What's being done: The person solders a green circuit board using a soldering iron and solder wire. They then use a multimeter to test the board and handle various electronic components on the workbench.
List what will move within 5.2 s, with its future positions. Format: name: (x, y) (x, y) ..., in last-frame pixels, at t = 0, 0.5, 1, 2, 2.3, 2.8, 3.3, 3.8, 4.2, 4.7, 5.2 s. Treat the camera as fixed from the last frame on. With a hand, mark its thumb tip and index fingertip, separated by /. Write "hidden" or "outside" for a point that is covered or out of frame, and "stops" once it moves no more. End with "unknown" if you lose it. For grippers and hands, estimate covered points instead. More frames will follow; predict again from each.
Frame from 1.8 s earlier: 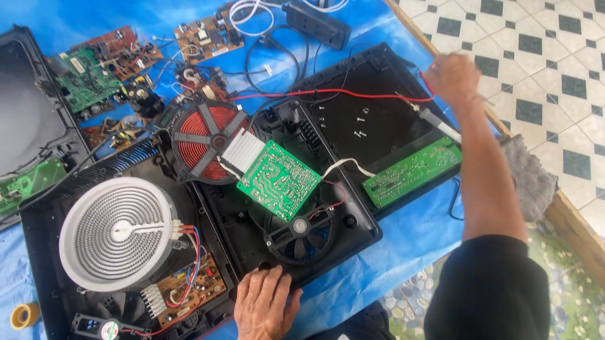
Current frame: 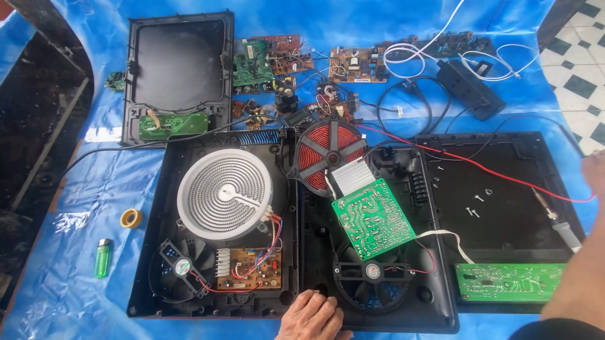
red and black multimeter probes with leads: hidden hidden (534, 192) (507, 190) (496, 180) (492, 110) outside outside outside (541, 136) (536, 141)
clear tester screwdriver with brass cap: hidden hidden (536, 202) (543, 207) (560, 208) (551, 134) outside outside outside hidden hidden
left hand: (354, 334)/(337, 312) (335, 329)/(326, 288) (132, 75)/(37, 94) (471, 205)/(497, 177) (477, 181)/(501, 171) (532, 135)/(531, 83) (463, 156)/(445, 158) (451, 151)/(443, 150) (432, 178)/(431, 168) (459, 231)/(439, 196) (406, 281)/(408, 248)

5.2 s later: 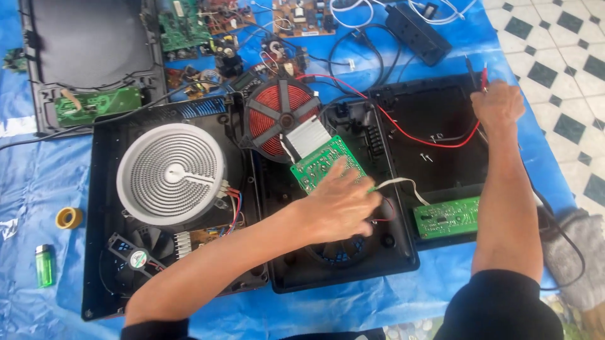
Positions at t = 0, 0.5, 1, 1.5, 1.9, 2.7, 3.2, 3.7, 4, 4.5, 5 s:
red and black multimeter probes with leads: (479, 81) (474, 93) stops
clear tester screwdriver with brass cap: hidden hidden (514, 181) (409, 194) (390, 197) (404, 196) (473, 189) (461, 131) (439, 116) (458, 99) (512, 179)
left hand: (369, 233)/(369, 202) (315, 271)/(320, 231) (314, 304)/(310, 270) (237, 313)/(231, 299) (198, 272)/(163, 245) (227, 235)/(224, 237) (224, 239)/(225, 233) (228, 232)/(226, 231) stops
right hand: (479, 96)/(488, 96) (493, 83)/(495, 83) (533, 182)/(519, 162) (409, 198)/(415, 188) (384, 197)/(388, 191) (403, 193)/(403, 189) (477, 189)/(483, 187) (474, 124)/(465, 124) (454, 105)/(442, 113) (473, 105)/(478, 96) (517, 181)/(522, 177)

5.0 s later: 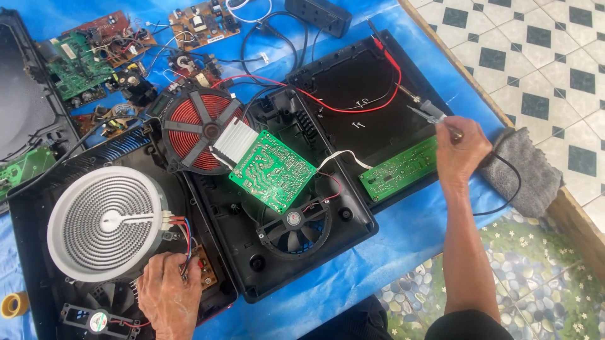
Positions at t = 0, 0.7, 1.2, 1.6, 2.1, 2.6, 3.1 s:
soldering iron with white and grey handle: (429, 109) (429, 109) (422, 116) (451, 104) (318, 225) (139, 317) outside
left hand: (193, 261)/(182, 260) (191, 261)/(185, 263) (188, 261)/(183, 262) (189, 260)/(184, 262) (209, 278)/(211, 273) (241, 253)/(239, 242) (238, 272)/(234, 265)
right hand: (441, 122)/(443, 118) (443, 119)/(445, 115) (446, 121)/(455, 111) (481, 114)/(489, 111) (394, 207)/(402, 190) (253, 269)/(252, 255) (245, 301)/(239, 245)

